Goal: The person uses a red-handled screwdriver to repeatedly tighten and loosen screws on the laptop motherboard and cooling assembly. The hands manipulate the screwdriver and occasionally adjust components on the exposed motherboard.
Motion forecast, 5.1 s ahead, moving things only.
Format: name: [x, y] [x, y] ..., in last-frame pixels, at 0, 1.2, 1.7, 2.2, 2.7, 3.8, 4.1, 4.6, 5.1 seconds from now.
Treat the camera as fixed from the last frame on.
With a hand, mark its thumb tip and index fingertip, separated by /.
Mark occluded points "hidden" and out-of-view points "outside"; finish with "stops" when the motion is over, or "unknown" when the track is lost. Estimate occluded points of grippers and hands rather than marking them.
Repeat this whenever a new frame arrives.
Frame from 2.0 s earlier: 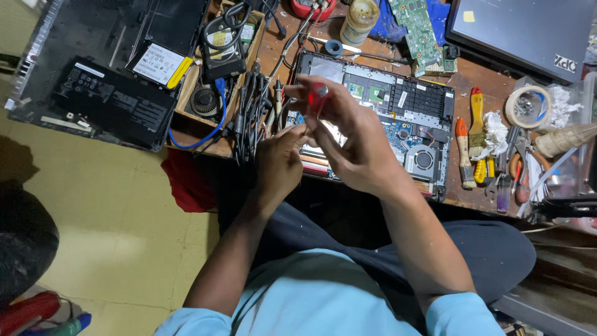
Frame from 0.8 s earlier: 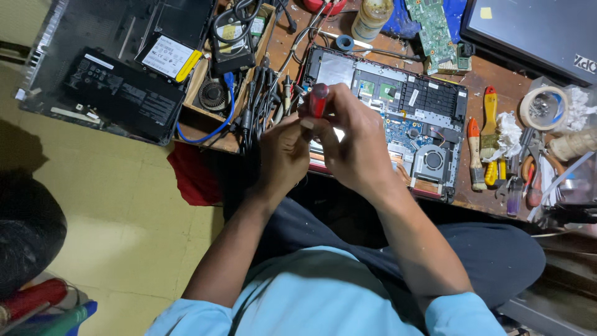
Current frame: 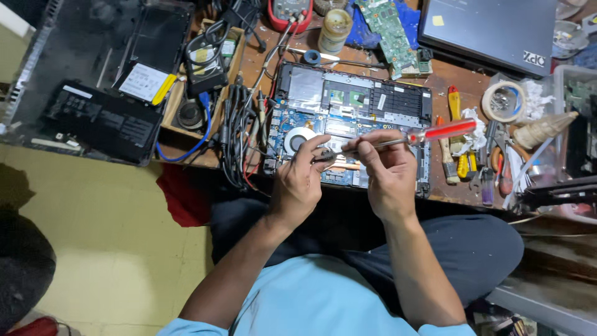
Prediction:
red-handled screwdriver: [403, 140] [427, 154] [425, 153] [425, 155] [439, 157] [536, 172] [544, 160] [490, 132] [465, 128]
left hand: [325, 161]/[328, 136] [342, 157]/[347, 153] [341, 158]/[350, 154] [345, 157]/[348, 156] [333, 143]/[341, 144] [406, 158]/[409, 141] [421, 194]/[418, 173] [416, 193]/[415, 172] [431, 160]/[428, 143]
right hand: [362, 143]/[364, 138] [383, 152]/[386, 152] [379, 153]/[382, 154] [378, 154]/[382, 153] [395, 151]/[397, 153] [484, 152]/[487, 157] [498, 143]/[496, 147] [454, 132]/[455, 134] [437, 127]/[451, 142]

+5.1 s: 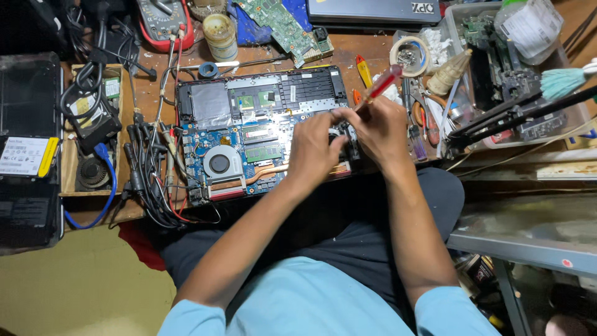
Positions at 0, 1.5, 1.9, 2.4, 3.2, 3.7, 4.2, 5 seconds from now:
red-handled screwdriver: [366, 101] [368, 87] [368, 85] [371, 84] [367, 83] [408, 103] [417, 131] [409, 149]
left hand: [348, 140]/[339, 125] [354, 110]/[358, 115] [341, 110]/[354, 118] [349, 109]/[356, 119] [344, 110]/[348, 116] [325, 144]/[341, 124] [340, 158]/[335, 138] [336, 154]/[338, 149]
right hand: [339, 108]/[357, 118] [360, 81]/[371, 69] [357, 76]/[361, 47] [355, 76]/[359, 55] [360, 77]/[366, 68] [397, 105]/[394, 94] [368, 136]/[369, 137] [356, 141]/[358, 146]

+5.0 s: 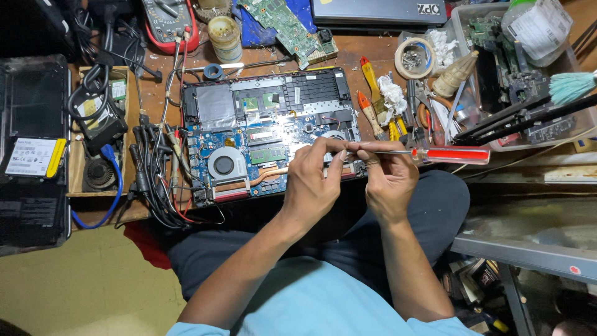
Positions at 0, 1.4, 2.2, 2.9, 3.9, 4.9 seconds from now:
red-handled screwdriver: [414, 153] [454, 152] [404, 142] [383, 132] [390, 130] [395, 137]
left hand: [340, 157]/[342, 152] [343, 147]/[344, 135] [355, 182]/[348, 152] [366, 153]/[369, 157] [380, 148]/[381, 144] [362, 157]/[372, 158]
right hand: [360, 145]/[362, 149] [398, 140]/[407, 146] [370, 150]/[373, 154] [371, 138]/[384, 130] [379, 123]/[397, 117] [393, 135]/[403, 92]

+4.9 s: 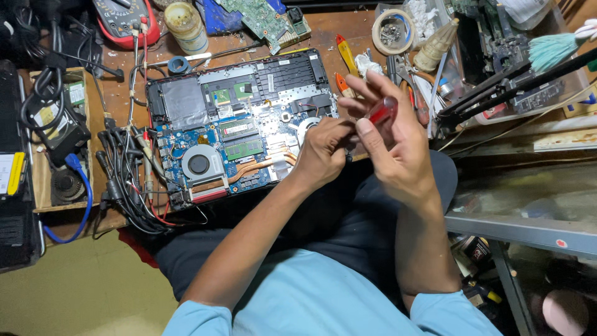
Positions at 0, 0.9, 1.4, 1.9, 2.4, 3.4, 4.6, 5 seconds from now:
red-handled screwdriver: [369, 122] [395, 121] [373, 126] [368, 125] [366, 127] [371, 131] [306, 141] [280, 151]
left hand: [340, 145]/[351, 145] [318, 158]/[321, 138] [303, 160]/[305, 148] [304, 156]/[304, 157] [289, 150]/[292, 148] [270, 146]/[277, 146] [215, 165]/[223, 155] [268, 168]/[266, 157]
right hand: [361, 122]/[370, 74] [360, 122]/[365, 113] [345, 128]/[345, 128] [342, 127]/[342, 130] [343, 126]/[341, 128] [329, 132]/[333, 135] [273, 160]/[273, 160] [274, 161]/[277, 166]

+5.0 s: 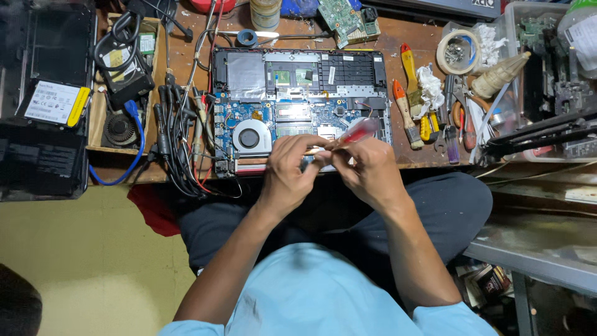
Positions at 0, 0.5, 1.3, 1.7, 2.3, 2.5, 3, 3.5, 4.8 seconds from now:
red-handled screwdriver: [343, 141] [346, 138] [344, 135] [342, 134] [342, 130] [347, 133] [343, 133] [342, 136] [405, 137]
left hand: [327, 154]/[328, 143] [316, 155]/[340, 153] [341, 148]/[335, 136] [328, 148]/[337, 148] [314, 152]/[334, 135] [340, 153]/[338, 142] [316, 151]/[335, 151] [328, 149]/[332, 166] [326, 157]/[329, 153]
right hand: [333, 150]/[336, 155] [353, 143]/[349, 98] [330, 143]/[354, 124] [340, 140]/[334, 112] [339, 141]/[335, 111] [331, 141]/[358, 120] [341, 139]/[340, 121] [339, 138]/[337, 126] [374, 140]/[377, 138]

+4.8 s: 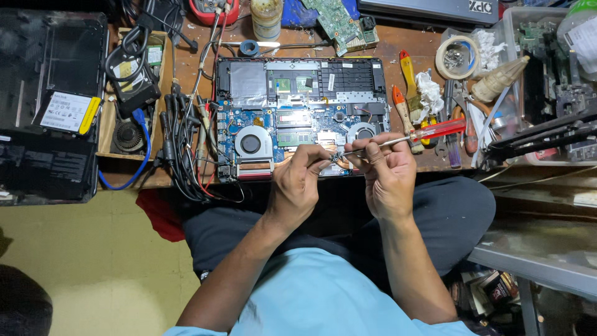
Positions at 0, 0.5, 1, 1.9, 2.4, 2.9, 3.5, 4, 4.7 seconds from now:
red-handled screwdriver: [403, 139] [406, 140] [408, 141] [427, 153] [428, 159] [436, 153] [387, 115] [384, 118] [381, 117]
left hand: [325, 159]/[328, 156] [322, 156]/[324, 162] [323, 158]/[325, 162] [312, 153]/[324, 161] [310, 154]/[322, 159] [316, 152]/[320, 140] [305, 151]/[307, 140] [315, 139]/[322, 131] [317, 141]/[323, 131]
right hand: [372, 142]/[376, 141] [371, 143]/[374, 143] [370, 143]/[375, 143] [380, 148]/[386, 151] [375, 150]/[382, 154] [384, 140]/[388, 145] [356, 122]/[357, 125] [353, 125]/[355, 128] [349, 125]/[352, 128]

